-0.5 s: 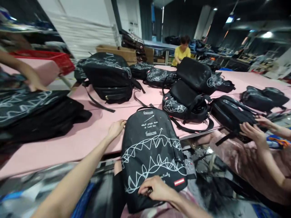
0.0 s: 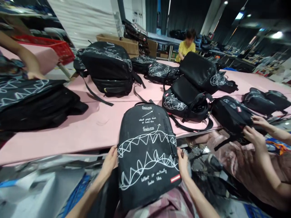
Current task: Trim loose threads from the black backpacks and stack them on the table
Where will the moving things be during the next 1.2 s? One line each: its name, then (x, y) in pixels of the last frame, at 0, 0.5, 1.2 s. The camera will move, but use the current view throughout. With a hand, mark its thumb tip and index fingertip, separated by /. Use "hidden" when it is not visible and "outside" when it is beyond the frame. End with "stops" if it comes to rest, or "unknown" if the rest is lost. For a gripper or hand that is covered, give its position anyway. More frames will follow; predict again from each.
black backpack with white scribble print: (148, 154) (153, 129) (149, 172)
small thread snips: (182, 153) (182, 141) (160, 167)
left hand: (119, 149)/(121, 149) (160, 133)/(158, 136) (149, 141)/(155, 130)
right hand: (178, 150)/(176, 148) (175, 137)/(169, 130) (158, 171)/(157, 174)

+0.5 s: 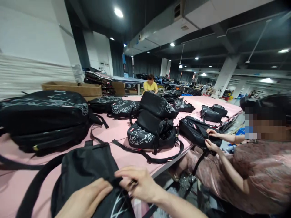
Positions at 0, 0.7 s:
black backpack with white scribble print: (93, 185) outside
small thread snips: (133, 183) outside
left hand: (106, 185)/(107, 189) (94, 205)/(106, 181)
right hand: (123, 183)/(116, 177) outside

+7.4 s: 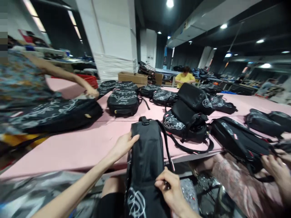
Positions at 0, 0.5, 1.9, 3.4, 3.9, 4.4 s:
black backpack with white scribble print: (146, 170) (153, 136) (157, 115) hidden (137, 127) (127, 144)
small thread snips: (166, 185) hidden (166, 115) (160, 102) (139, 103) (145, 100)
left hand: (140, 135)/(137, 140) (140, 138)/(141, 129) unknown
right hand: (158, 183)/(156, 188) (176, 156)/(172, 159) (163, 116)/(162, 113) (147, 106)/(143, 104) (133, 108)/(131, 107) (133, 104)/(139, 108)

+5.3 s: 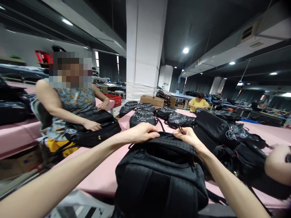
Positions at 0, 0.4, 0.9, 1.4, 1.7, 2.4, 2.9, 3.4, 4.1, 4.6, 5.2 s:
black backpack with white scribble print: (161, 179) (161, 181) (163, 184) (156, 188) (157, 190) (155, 197) (158, 206) (163, 190) (157, 192) (158, 189) (167, 184)
small thread snips: (181, 130) (181, 130) (169, 133) (168, 134) (170, 136) (173, 153) (173, 162) (175, 143) (190, 137) (203, 133) (202, 163)
right hand: (172, 132)/(176, 137) (172, 132)/(176, 137) (162, 139)/(160, 140) (158, 139)/(161, 143) (158, 140)/(163, 143) (163, 169)/(161, 151) (175, 163)/(166, 164) (170, 149)/(168, 139) (160, 153)/(164, 155) (192, 139)/(193, 131) (195, 160)/(197, 156)

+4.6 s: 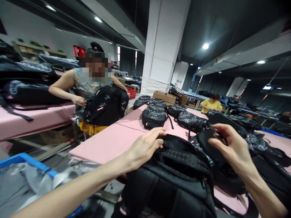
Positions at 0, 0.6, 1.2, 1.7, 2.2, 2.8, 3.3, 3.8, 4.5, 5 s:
black backpack with white scribble print: (168, 182) (176, 179) (182, 212) outside (158, 202) (157, 201) (160, 188) (163, 181) (164, 190) (163, 198)
small thread snips: (219, 137) (214, 167) (242, 202) (193, 168) (184, 186) (184, 186) hidden hidden hidden hidden
left hand: (162, 140)/(166, 139) (159, 153)/(153, 156) (166, 188)/(170, 180) (166, 151)/(171, 159) (156, 168)/(162, 179) (154, 167)/(162, 180) (169, 138)/(169, 135) (191, 152)/(186, 152) (165, 176)/(168, 163) (147, 152)/(147, 151)
right hand: (207, 142)/(208, 133) (206, 163)/(208, 160) (229, 198)/(213, 185) (187, 166)/(186, 166) (178, 183)/(179, 189) (179, 182)/(178, 187) (189, 155)/(186, 158) (196, 164)/(191, 168) (198, 171)/(190, 173) unknown

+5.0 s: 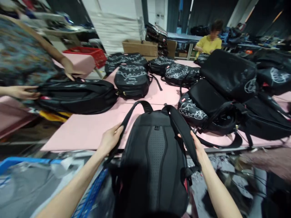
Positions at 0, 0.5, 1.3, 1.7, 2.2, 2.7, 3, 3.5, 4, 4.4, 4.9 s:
black backpack with white scribble print: (155, 163) (154, 158) (148, 165) (153, 156) (153, 163) (153, 161) (154, 160) (152, 161) (153, 160) (152, 164) (152, 165)
small thread snips: hidden hidden (175, 149) (166, 126) (170, 153) (167, 149) (168, 145) (164, 128) hidden hidden hidden

